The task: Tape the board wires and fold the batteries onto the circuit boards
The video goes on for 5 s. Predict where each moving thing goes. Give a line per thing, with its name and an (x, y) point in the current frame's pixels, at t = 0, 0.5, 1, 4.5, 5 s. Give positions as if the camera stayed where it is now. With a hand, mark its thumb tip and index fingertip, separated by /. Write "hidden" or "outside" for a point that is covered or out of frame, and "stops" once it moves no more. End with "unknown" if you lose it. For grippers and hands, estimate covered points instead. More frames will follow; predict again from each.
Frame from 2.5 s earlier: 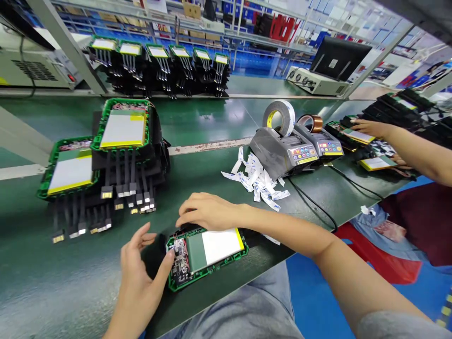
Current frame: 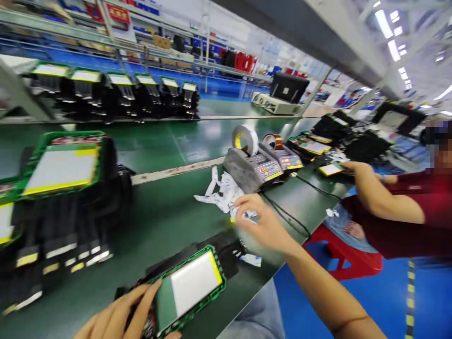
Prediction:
green circuit board case with battery: hidden (171, 307) (166, 315) outside outside
small piece of yellow tape: (232, 218) (173, 283) (176, 288) outside outside
right hand: (233, 216)/(237, 219) (162, 292)/(169, 267) (153, 309)/(164, 282) unknown

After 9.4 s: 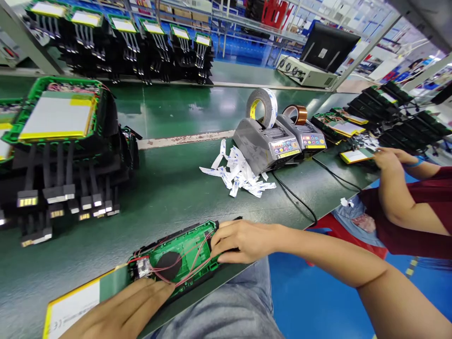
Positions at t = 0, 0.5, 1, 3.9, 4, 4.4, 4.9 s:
tape strip with white backing: hidden hidden hidden (237, 230) (214, 273) (190, 269) (189, 270)
right hand: (218, 263)/(211, 261) (220, 273)/(219, 262) (222, 268)/(215, 264) (240, 229)/(242, 228) (214, 277)/(218, 265) (191, 266)/(193, 255) (185, 265)/(193, 252)

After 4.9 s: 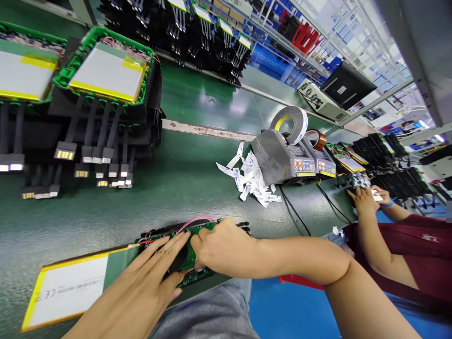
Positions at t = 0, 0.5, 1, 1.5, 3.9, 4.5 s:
tape strip with white backing: (198, 263) (200, 254) (199, 255) (200, 255) (202, 249) (202, 249)
left hand: (184, 283)/(192, 265) (184, 285)/(185, 276) (181, 283)/(185, 274) (181, 282)/(183, 276) (155, 247)/(182, 242) (161, 244)/(194, 235)
right hand: (192, 257)/(201, 245) (188, 231)/(190, 197) (198, 234)/(196, 240) (189, 238)/(192, 239) (220, 227)/(211, 221) (220, 226)/(211, 221)

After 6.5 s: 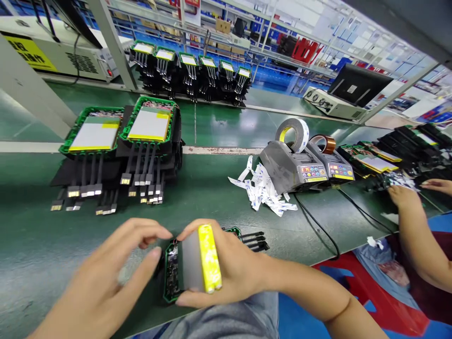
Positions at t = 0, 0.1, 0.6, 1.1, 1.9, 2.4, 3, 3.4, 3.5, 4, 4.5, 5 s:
green circuit board case with red wires: (201, 264) (200, 265) (205, 262) (207, 262) (210, 259) (207, 258) stops
silver battery with yellow edges: (198, 261) (205, 256) (210, 254) (226, 252) (229, 249) (229, 250) (228, 251) (223, 253) (220, 255) (213, 259) (212, 260) (210, 261)
left hand: (158, 256)/(164, 239) (171, 258)/(176, 254) (184, 259)/(188, 264) (191, 249)/(191, 252) (185, 266)/(190, 275) (186, 277)/(191, 274) (186, 277)/(189, 276) (185, 273)/(183, 274) (184, 273)/(183, 273) (183, 272)/(183, 255) (181, 266)/(189, 241) (186, 264)/(185, 237)
right hand: (168, 322)/(179, 234) (184, 315)/(194, 232) (195, 304)/(200, 231) (223, 294)/(232, 229) (232, 283)/(239, 229) (235, 283)/(241, 230) (234, 289)/(237, 231) (233, 275)/(223, 235) (230, 275)/(220, 240) (217, 277)/(214, 241) (214, 281)/(209, 246) (214, 280)/(211, 245)

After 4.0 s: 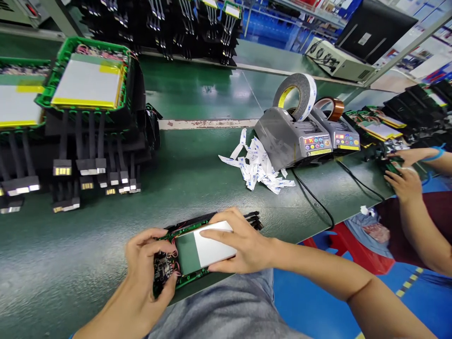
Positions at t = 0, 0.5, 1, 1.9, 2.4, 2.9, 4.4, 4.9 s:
left hand: (171, 266)/(170, 249) (168, 261)/(174, 234) (173, 258)/(170, 230) (151, 260)/(158, 221) (179, 259)/(161, 224) (180, 265)/(152, 222) unknown
right hand: (209, 270)/(203, 234) (205, 276)/(198, 239) (206, 274)/(199, 238) (199, 271)/(192, 241) (196, 280)/(188, 242) (184, 224)/(174, 230) (240, 202)/(239, 189) (351, 144)/(348, 147)

